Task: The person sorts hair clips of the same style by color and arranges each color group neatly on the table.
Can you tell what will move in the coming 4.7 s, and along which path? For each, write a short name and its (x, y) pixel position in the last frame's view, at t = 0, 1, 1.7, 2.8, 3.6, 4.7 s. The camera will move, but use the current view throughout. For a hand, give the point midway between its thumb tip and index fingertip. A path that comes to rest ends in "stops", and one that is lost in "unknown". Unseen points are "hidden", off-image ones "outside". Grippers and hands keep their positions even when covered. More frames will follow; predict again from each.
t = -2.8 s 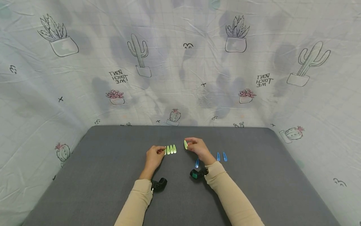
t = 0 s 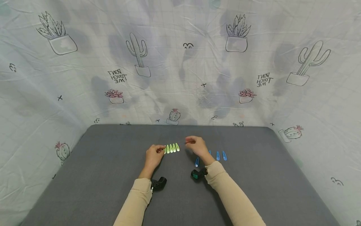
green hair clip: (194, 144) (194, 144) (194, 144) (189, 145) (180, 146) (180, 147)
right hand: (184, 143) (194, 143) (192, 144) (188, 144) (179, 146) (180, 147)

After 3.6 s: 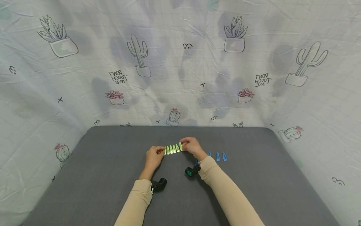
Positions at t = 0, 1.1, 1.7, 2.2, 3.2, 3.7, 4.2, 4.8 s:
left hand: (163, 151) (162, 151) (162, 150) (163, 146) (197, 160) stops
right hand: (179, 146) (180, 147) (182, 145) (193, 144) (226, 153) (224, 154) stops

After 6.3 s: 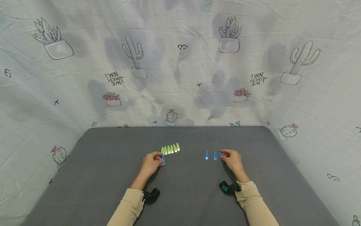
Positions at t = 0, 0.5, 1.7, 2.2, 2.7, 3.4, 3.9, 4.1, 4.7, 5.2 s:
blue hair clip: (221, 155) (221, 155) (221, 152) (217, 153) (205, 155) (183, 157) (172, 158) (169, 158) stops
right hand: (221, 155) (221, 155) (221, 151) (216, 151) (203, 154) (182, 156) (170, 157) (167, 157) stops

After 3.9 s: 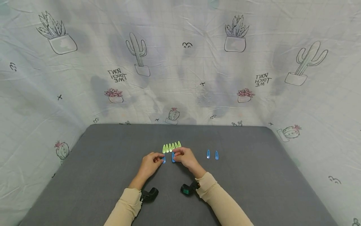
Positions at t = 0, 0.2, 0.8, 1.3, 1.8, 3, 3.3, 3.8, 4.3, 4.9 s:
right hand: (171, 156) (168, 157) (166, 157) (167, 157) (174, 152) (213, 151) (216, 152) stops

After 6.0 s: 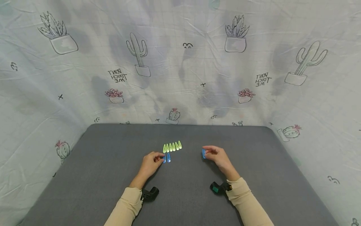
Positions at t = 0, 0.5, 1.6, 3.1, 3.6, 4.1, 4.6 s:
blue hair clip: (204, 154) (189, 155) (172, 157) stops
right hand: (202, 152) (188, 154) (169, 155) (186, 152) (199, 150) (207, 150) (208, 151)

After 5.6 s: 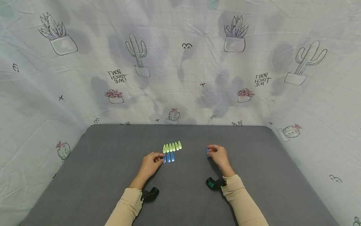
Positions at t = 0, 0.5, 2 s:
blue hair clip: (208, 153) (205, 150) (179, 156)
right hand: (207, 151) (204, 149) (178, 155)

